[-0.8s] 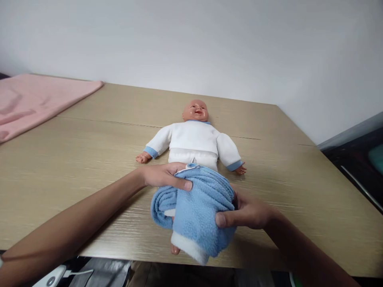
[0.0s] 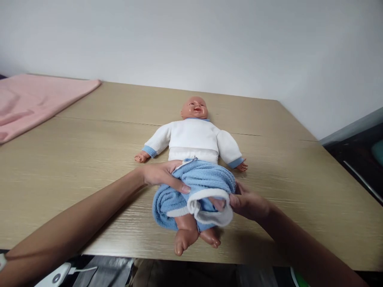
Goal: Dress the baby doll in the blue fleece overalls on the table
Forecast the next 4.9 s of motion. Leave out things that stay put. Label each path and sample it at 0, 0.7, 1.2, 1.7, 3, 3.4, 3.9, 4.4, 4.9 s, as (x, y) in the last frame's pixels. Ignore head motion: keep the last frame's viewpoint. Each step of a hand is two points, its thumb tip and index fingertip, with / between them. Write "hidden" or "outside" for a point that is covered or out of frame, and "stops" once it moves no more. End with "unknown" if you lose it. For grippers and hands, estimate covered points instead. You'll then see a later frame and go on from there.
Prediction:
blue fleece overalls: (195, 191) (205, 198) (210, 216) (214, 230) (208, 213) (207, 209) (207, 211) (209, 210) (199, 209)
left hand: (191, 198)/(199, 189) (210, 211)/(216, 191) (208, 205)/(210, 200) (200, 214)/(207, 202) (209, 219)/(213, 209) (201, 223)/(198, 209) (194, 224)/(209, 207) (212, 234)/(209, 207) (171, 217)/(165, 204)
right hand: (228, 203)/(219, 207) (221, 193)/(220, 187) (215, 233)/(215, 220) (228, 252)/(231, 247) (217, 225)/(231, 208) (225, 212)/(225, 207) (230, 225)/(230, 201) (242, 216)/(232, 201) (222, 178)/(227, 175)

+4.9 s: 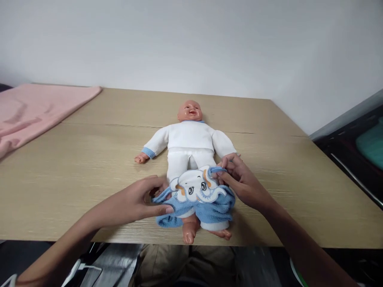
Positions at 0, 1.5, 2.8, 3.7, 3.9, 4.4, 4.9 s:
blue fleece overalls: (196, 199) (194, 171) (198, 155) (196, 155) (196, 159) stops
baby doll in white clothes: (191, 154) (191, 154) (197, 145) (195, 148) stops
left hand: (172, 207)/(167, 197) (171, 155)/(167, 159) (177, 142)/(179, 143) (178, 134)/(178, 140) (176, 141)/(174, 146) (175, 136)/(172, 141) (171, 133)/(170, 138)
right hand: (216, 171)/(221, 169) (207, 149)/(209, 150) (216, 139)/(212, 141) (207, 134)/(210, 134) (214, 142)/(217, 148) (218, 139)/(218, 141) (224, 138)/(224, 139)

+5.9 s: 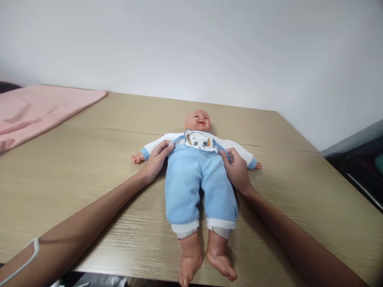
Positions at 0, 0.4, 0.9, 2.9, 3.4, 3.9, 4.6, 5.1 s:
left hand: (176, 143)/(173, 150) (170, 140)/(171, 146) (173, 145)/(173, 148) (181, 130)/(178, 134) (184, 131)/(181, 133) unknown
right hand: (221, 150)/(222, 155) (224, 143)/(226, 138) (171, 147)/(163, 145) (191, 125)/(197, 133) (197, 123)/(201, 132) (197, 124)/(202, 132) (201, 134)/(205, 139) (228, 150)/(224, 150)

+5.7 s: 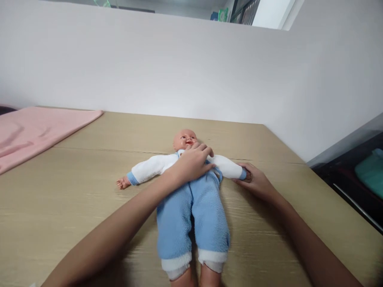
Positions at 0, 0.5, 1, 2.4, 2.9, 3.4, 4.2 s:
left hand: (214, 164)/(211, 158) (222, 170)/(218, 167) (218, 157)/(214, 157) (204, 153)/(204, 146) (203, 151)/(206, 150) (194, 155)/(200, 155) (163, 173)/(164, 174)
right hand: (234, 178)/(234, 166) (220, 168)/(226, 154) (213, 175)/(209, 163) unknown

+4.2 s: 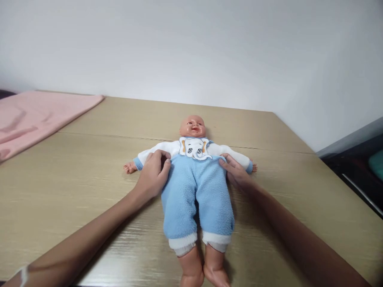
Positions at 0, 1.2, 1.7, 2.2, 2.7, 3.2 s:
blue fleece overalls: (196, 182) (195, 179) (192, 176) (194, 183) (192, 180) (189, 179)
left hand: (168, 159)/(169, 160) (168, 159)/(170, 155) (163, 162)/(169, 154) (208, 153)/(210, 144) (219, 156)/(220, 146) (203, 139)/(202, 131)
right hand: (220, 157)/(220, 161) (217, 160)/(218, 160) (224, 167)/(219, 159) (237, 166)/(239, 152) (225, 171)/(236, 147) (213, 167)/(209, 159)

